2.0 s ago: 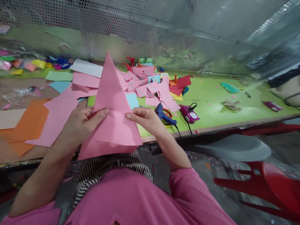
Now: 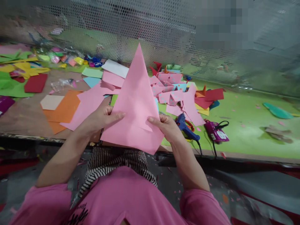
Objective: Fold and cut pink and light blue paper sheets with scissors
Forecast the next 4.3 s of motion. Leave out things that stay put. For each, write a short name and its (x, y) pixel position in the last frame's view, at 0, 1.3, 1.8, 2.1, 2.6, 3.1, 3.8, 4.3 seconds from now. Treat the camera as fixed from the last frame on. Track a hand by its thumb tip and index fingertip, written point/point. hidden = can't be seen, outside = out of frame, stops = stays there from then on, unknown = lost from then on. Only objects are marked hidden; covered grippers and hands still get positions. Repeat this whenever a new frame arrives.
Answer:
large pointed pink paper sheet: (135, 109) (136, 118) (140, 124) (139, 121) (143, 128) (144, 129) (145, 127) (143, 120)
left hand: (127, 116)/(126, 119) (125, 120)/(122, 126) (126, 129)/(121, 135) unknown
right hand: (147, 118)/(148, 123) (150, 117)/(149, 120) (154, 108)/(158, 123) (151, 116)/(163, 126) (154, 112)/(160, 123) (155, 110)/(159, 124) (159, 103)/(157, 113) (155, 110)/(156, 121)

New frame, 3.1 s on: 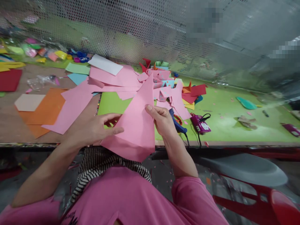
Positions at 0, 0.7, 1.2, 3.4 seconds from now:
large pointed pink paper sheet: (136, 125) (137, 122) (135, 116) (115, 107)
left hand: (126, 126)/(122, 120) (125, 110)/(117, 124) (126, 115)/(120, 120) (103, 110)/(101, 111)
right hand: (146, 106)/(150, 119) (150, 98)/(148, 109) (146, 105)/(147, 116) (140, 130)/(148, 136)

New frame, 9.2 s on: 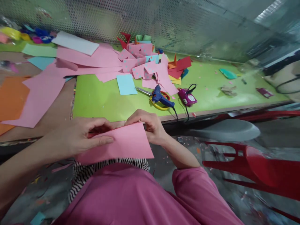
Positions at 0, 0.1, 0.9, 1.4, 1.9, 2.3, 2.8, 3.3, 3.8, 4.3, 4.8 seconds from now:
large pointed pink paper sheet: (122, 144) (114, 159) (125, 156) (124, 171) (125, 171) (126, 172) (125, 170) (117, 159) (109, 155) (81, 101) (82, 83)
left hand: (112, 135)/(113, 129) (113, 142)/(115, 137) (110, 165)/(114, 149) (122, 170)/(121, 153) (121, 168)/(121, 157) (120, 170)/(120, 158) (122, 169)/(122, 161) (103, 163)/(107, 155) (103, 178)/(108, 161) (60, 127)/(62, 104) (95, 131)/(97, 109)
right hand: (128, 130)/(125, 128) (127, 140)/(123, 137) (143, 170)/(132, 149) (130, 162)/(128, 155) (132, 162)/(126, 159) (131, 160)/(125, 160) (127, 167)/(124, 160) (136, 163)/(133, 161) (128, 159)/(118, 158) (133, 110)/(133, 93) (118, 94)/(113, 93)

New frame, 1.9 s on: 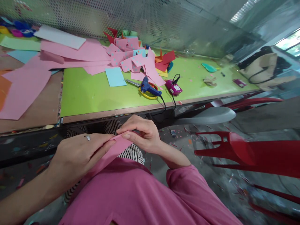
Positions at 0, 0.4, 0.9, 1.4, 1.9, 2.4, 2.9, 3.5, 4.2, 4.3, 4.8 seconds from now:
large pointed pink paper sheet: (116, 146) (117, 146) (116, 145) (108, 137) (100, 132) (68, 74) (68, 64) (98, 102) (94, 99) (93, 97) (92, 93)
left hand: (112, 143)/(112, 138) (111, 144)/(111, 138) (113, 143)/(113, 140) (94, 141)/(99, 136) (96, 152)/(99, 139) (49, 98)/(49, 76) (84, 111)/(84, 84) (88, 118)/(64, 84) unknown
right hand: (122, 136)/(117, 135) (121, 135)/(116, 135) (118, 142)/(114, 135) (126, 137)/(122, 135) (118, 135)/(109, 133) (117, 84)/(118, 73) (106, 79)/(102, 80) (118, 109)/(119, 96) (116, 101)/(123, 104) (115, 102)/(122, 104) (114, 99)/(123, 103)

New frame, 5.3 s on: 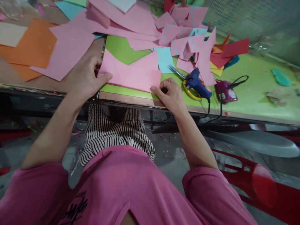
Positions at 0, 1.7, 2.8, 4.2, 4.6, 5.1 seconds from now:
large pointed pink paper sheet: (132, 74) (137, 73) (131, 72) (135, 72) (138, 70) (133, 74)
right hand: (151, 87)/(160, 93) (152, 84)/(157, 86) (152, 83)/(155, 83) (151, 84)/(154, 80) (137, 94)/(136, 83) (150, 95)/(150, 89)

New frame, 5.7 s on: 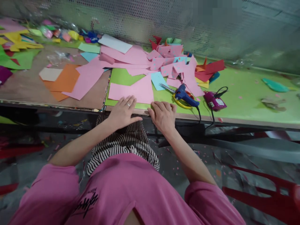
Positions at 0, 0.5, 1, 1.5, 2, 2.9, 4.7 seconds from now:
large pointed pink paper sheet: (135, 91) (137, 92) (136, 91) (134, 94) (138, 106) (137, 92) hidden
blue hot glue gun: (185, 96) (185, 96) (185, 96) (185, 96) (185, 96) (185, 96) (202, 100)
left hand: (141, 116)/(138, 99) (123, 116)/(112, 95) (141, 117)/(136, 101) (121, 118)/(115, 98) (108, 119)/(115, 117) (127, 61)/(121, 59) unknown
right hand: (148, 108)/(149, 103) (150, 109)/(151, 104) (140, 109)/(141, 99) (150, 112)/(152, 106) (150, 117)/(145, 116) (162, 103)/(161, 107) (204, 107)/(200, 99)

